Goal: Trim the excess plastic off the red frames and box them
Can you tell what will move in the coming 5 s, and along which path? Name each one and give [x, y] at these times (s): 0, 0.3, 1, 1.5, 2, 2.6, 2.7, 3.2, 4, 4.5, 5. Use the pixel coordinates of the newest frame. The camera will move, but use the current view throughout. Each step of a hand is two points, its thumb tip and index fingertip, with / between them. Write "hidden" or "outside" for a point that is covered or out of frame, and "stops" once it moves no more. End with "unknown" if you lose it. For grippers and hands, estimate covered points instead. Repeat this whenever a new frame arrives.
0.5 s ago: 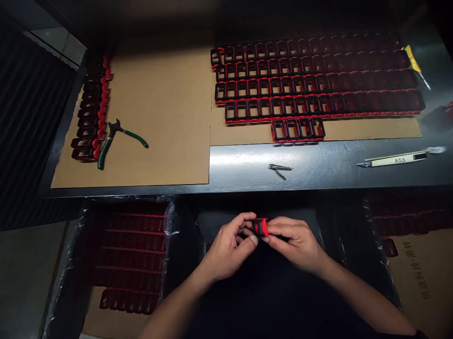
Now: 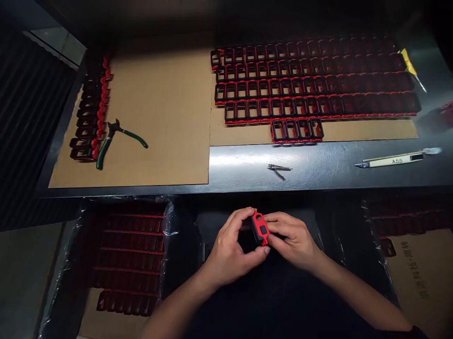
metal nail clipper: [279, 169] [279, 169] [279, 169] [279, 169] [279, 169] [279, 169] [279, 169] [279, 169] [276, 237] [279, 244] [278, 245]
left hand: [264, 245]/[257, 212] [257, 241]/[259, 212] [256, 245]/[253, 208] [259, 246]/[251, 206] [259, 252]/[242, 207] [265, 253]/[261, 213] [266, 253]/[263, 215] [262, 255]/[249, 211] [262, 254]/[252, 207] [263, 253]/[262, 212] [264, 253]/[264, 212]
right hand: [264, 233]/[253, 229] [272, 226]/[264, 219] [274, 230]/[266, 233] [264, 240]/[263, 231] [271, 239]/[259, 224] [267, 235]/[264, 232] [265, 234]/[261, 234] [281, 177]/[286, 163] [286, 247]/[276, 244] [279, 253]/[274, 255] [281, 254]/[277, 256]

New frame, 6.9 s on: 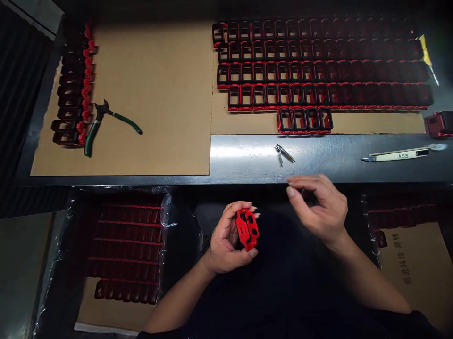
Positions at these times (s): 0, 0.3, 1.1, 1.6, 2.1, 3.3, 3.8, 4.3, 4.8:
red and black plastic frame: [247, 229] [257, 232] [269, 245] [253, 233] [253, 234] [267, 247] [269, 246] [269, 247] [250, 236]
left hand: [257, 255]/[243, 206] [264, 251]/[256, 205] [265, 258]/[286, 217] [259, 261]/[251, 212] [259, 261]/[251, 214] [265, 261]/[278, 223] [267, 262]/[281, 224] [267, 262]/[282, 225] [255, 265]/[251, 217]
right hand: [290, 188]/[289, 186] [262, 243]/[265, 236] [263, 257]/[265, 252] [262, 251]/[252, 248] [255, 249]/[252, 248] [259, 261]/[256, 254] [260, 260]/[257, 252] [259, 263]/[259, 256] [255, 250]/[250, 253]

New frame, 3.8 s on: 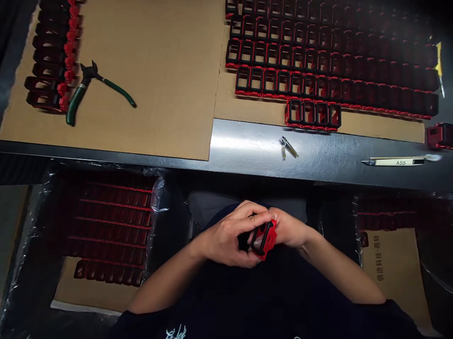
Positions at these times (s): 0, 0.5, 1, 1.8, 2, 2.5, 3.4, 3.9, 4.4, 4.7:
red and black plastic frame: [264, 238] [264, 239] [246, 226] [244, 231] [247, 234] [249, 237] [249, 238] [250, 240] [251, 239] [239, 224]
left hand: [261, 254]/[281, 216] [261, 253]/[281, 218] [249, 255]/[249, 208] [253, 252]/[239, 216] [254, 251]/[246, 226] [252, 251]/[249, 229] [253, 253]/[250, 228] [254, 256]/[251, 231] [255, 256]/[250, 228] [244, 255]/[234, 203]
right hand: [255, 251]/[251, 243] [253, 253]/[252, 247] [251, 241]/[244, 243] [256, 228]/[244, 224] [249, 232]/[242, 231] [249, 232]/[245, 239] [253, 237]/[243, 237] [257, 235]/[251, 244] [254, 234]/[248, 238] [256, 219]/[252, 229]

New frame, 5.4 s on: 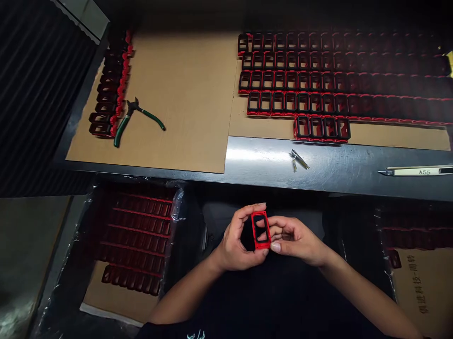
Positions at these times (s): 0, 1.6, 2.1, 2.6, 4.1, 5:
red and black plastic frame: [260, 231] hidden hidden hidden [125, 267] [125, 267]
red and black plastic frame: outside outside outside [322, 170] [275, 228] [273, 226]
red and black plastic frame: outside outside outside [337, 178] [256, 238] [258, 240]
right hand: [270, 248]/[255, 228] [357, 150]/[352, 145] [449, 140]/outside [330, 183]/[331, 180] [282, 212]/[272, 207] [278, 229]/[275, 227]

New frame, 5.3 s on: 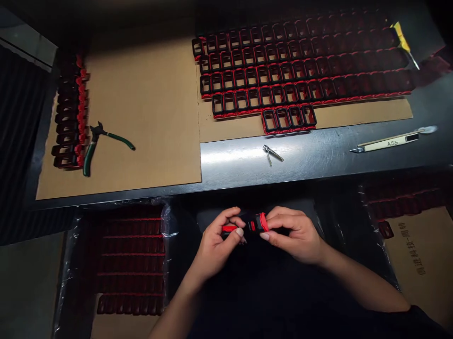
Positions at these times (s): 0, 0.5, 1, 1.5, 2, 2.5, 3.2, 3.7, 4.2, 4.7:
red and black plastic frame: [229, 229] [239, 234] [240, 236] [242, 239] [244, 239] [244, 246] [243, 235] stops
left hand: [242, 229]/[242, 211] [263, 244]/[249, 208] [257, 241]/[250, 205] [251, 238]/[252, 207] [250, 236]/[247, 209] [254, 242]/[242, 217] [255, 237]/[257, 211] [253, 232]/[256, 215] stops
right hand: [263, 235]/[259, 232] [263, 233]/[257, 236] [261, 230]/[254, 232] [271, 220]/[262, 221] [260, 241]/[254, 223] [264, 240]/[256, 226] [259, 242]/[262, 238] [257, 235]/[259, 232] [258, 236]/[256, 230] [258, 221]/[263, 230]

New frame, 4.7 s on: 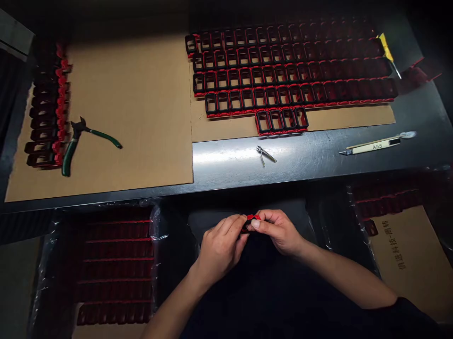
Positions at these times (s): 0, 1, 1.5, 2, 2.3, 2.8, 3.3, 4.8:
right hand: [251, 222]/[255, 232] [255, 230]/[246, 231] [250, 215]/[250, 229] [247, 218]/[248, 231] [248, 226]/[246, 233] [266, 207]/[251, 228] [254, 225]/[244, 225] [255, 223]/[249, 226]

